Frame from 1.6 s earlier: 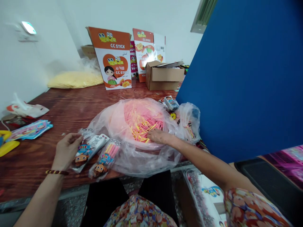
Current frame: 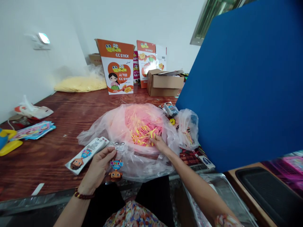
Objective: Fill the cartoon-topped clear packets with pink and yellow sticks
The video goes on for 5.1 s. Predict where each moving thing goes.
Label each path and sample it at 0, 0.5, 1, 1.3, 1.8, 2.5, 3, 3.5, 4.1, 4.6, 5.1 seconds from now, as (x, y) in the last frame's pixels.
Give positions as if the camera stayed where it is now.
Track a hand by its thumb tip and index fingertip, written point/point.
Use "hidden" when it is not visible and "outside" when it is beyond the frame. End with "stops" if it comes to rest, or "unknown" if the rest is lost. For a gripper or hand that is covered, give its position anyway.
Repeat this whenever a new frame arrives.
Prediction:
clear cartoon packet: (117, 162) (113, 164) (114, 166) (115, 164) (115, 165) (125, 163) (121, 163) (124, 164) (129, 164) (128, 163) (130, 156)
bunch of pink and yellow sticks: hidden hidden (155, 133) (152, 134) (152, 134) (148, 135) (133, 143) (134, 141) (143, 136) (140, 137) (133, 148)
left hand: (117, 152)/(116, 151) (113, 154)/(113, 152) (113, 154)/(113, 153) (116, 154)/(115, 153) (116, 154)/(116, 153) (131, 150)/(128, 154) (128, 151)/(126, 156) (129, 151)/(127, 159) (131, 151)/(130, 159) (131, 150)/(132, 155) (133, 144)/(135, 145)
right hand: (150, 137)/(148, 138) (153, 139)/(152, 140) (151, 136)/(149, 136) (151, 137)/(148, 137) (149, 136)/(147, 136) (144, 137)/(144, 139) (133, 148)/(134, 150) (133, 147)/(135, 148) (143, 132)/(140, 134) (138, 137)/(133, 137) (134, 141)/(129, 134)

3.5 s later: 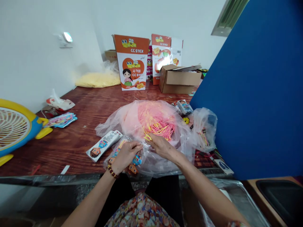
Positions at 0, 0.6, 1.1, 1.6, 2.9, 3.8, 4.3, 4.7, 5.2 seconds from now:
clear cartoon packet: (138, 158) (143, 158) (142, 157) (144, 151) (142, 147) (143, 148) (145, 152) (143, 151) (140, 149)
bunch of pink and yellow sticks: (148, 137) (159, 132) (155, 134) (148, 144) (143, 139) (145, 143) (147, 147) (145, 145) (142, 142)
single yellow stick: hidden hidden hidden hidden hidden hidden hidden (152, 126) (159, 145)
left hand: (142, 146)/(140, 153) (145, 146)/(144, 154) (145, 145)/(146, 150) (147, 140)/(149, 141) (145, 143)/(145, 143) (146, 149)/(144, 150) unknown
right hand: (147, 142)/(149, 144) (159, 128)/(155, 130) (152, 133)/(148, 133) (150, 137)/(145, 130) (144, 140)/(145, 140) (148, 132)/(151, 137) (150, 138)/(149, 139) (158, 121)/(159, 122) (153, 135)/(155, 136)

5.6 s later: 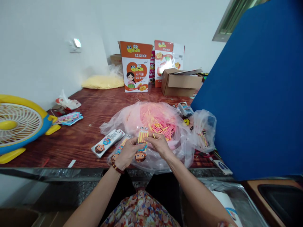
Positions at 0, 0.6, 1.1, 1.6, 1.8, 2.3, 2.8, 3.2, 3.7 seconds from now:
clear cartoon packet: (142, 144) (142, 147) (143, 148) (143, 147) (143, 148) (135, 147) (122, 150) (124, 149) (123, 148)
bunch of pink and yellow sticks: (143, 138) (143, 141) (145, 143) (146, 143) (146, 144) (136, 141) (126, 145) stops
single yellow stick: (154, 136) (157, 127) (152, 129) (154, 130) (153, 132) (169, 113) hidden hidden hidden
single yellow stick: hidden hidden hidden hidden hidden (160, 121) (159, 129) (160, 131) (159, 132)
left hand: (147, 144)/(147, 140) (147, 147)/(146, 144) (147, 148)/(147, 148) (148, 148)/(146, 150) (148, 148)/(146, 149) (139, 146)/(139, 143) (128, 145)/(126, 143) (126, 143)/(125, 137) (126, 144)/(123, 136)
right hand: (144, 138)/(146, 139) (149, 129)/(150, 132) (152, 134)/(152, 137) (154, 136)/(154, 138) (154, 139)/(155, 140) (161, 114)/(164, 117) (158, 131)/(158, 133) (161, 133)/(160, 134) (158, 134)/(158, 135)

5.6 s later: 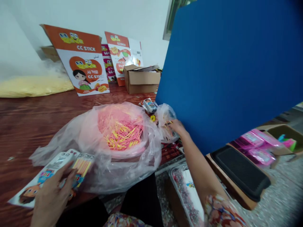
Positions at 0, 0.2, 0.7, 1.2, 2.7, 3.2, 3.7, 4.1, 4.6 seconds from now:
clear cartoon packet: hidden hidden (58, 166) (56, 171) (42, 175) (42, 174) (15, 168) (95, 177) (99, 177)
bunch of pink and yellow sticks: hidden hidden hidden hidden (131, 136) (134, 134) (132, 132) (124, 137) (114, 143)
left hand: (76, 173)/(76, 161) (65, 169)/(65, 163) (54, 167)/(50, 164) (56, 162)/(49, 164) (47, 160)/(39, 164) (44, 162)/(42, 164) (29, 158)/(26, 157) (100, 162)/(99, 163) (105, 162)/(103, 166)
right hand: (169, 125)/(170, 125) (160, 124)/(161, 127) (137, 133)/(133, 132) (135, 132)/(135, 133) (127, 138)/(126, 138) (128, 136)/(130, 137) (127, 134)/(128, 134) (119, 139)/(120, 140) (110, 148)/(114, 151)

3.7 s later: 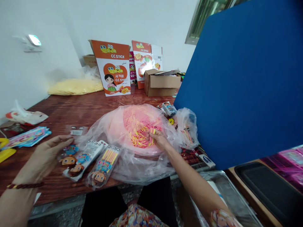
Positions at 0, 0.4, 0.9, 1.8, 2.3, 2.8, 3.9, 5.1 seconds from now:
clear cartoon packet: (72, 147) (124, 166) (126, 167) (129, 167) (129, 164) (129, 158) (130, 159) (107, 164)
bunch of pink and yellow sticks: (153, 132) (148, 136) (140, 140) (140, 140) (133, 153) (131, 153) (130, 150) (110, 156)
left hand: (81, 142)/(78, 140) (128, 154)/(126, 155) (132, 155)/(129, 158) (131, 157)/(132, 162) (131, 153)/(133, 154) (129, 149)/(132, 149) (134, 159)/(134, 153) (99, 166)/(97, 159)
right hand: (149, 134)/(149, 133) (144, 137)/(143, 138) (137, 143)/(140, 146) (139, 134)/(137, 136) (132, 143)/(128, 139) (138, 147)/(139, 148) (130, 153)/(135, 153) (117, 145)/(118, 146)

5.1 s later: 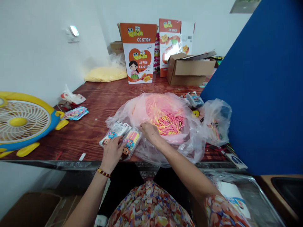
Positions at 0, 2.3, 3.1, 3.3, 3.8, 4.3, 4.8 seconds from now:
left hand: (125, 144)/(123, 138) (139, 135)/(137, 135) (144, 138)/(141, 138) stops
right hand: (140, 128)/(140, 130) (174, 122)/(174, 125) (171, 124)/(174, 127) (171, 123)/(173, 125) (171, 124)/(170, 125) (171, 126)/(172, 127) (174, 123)/(174, 123)

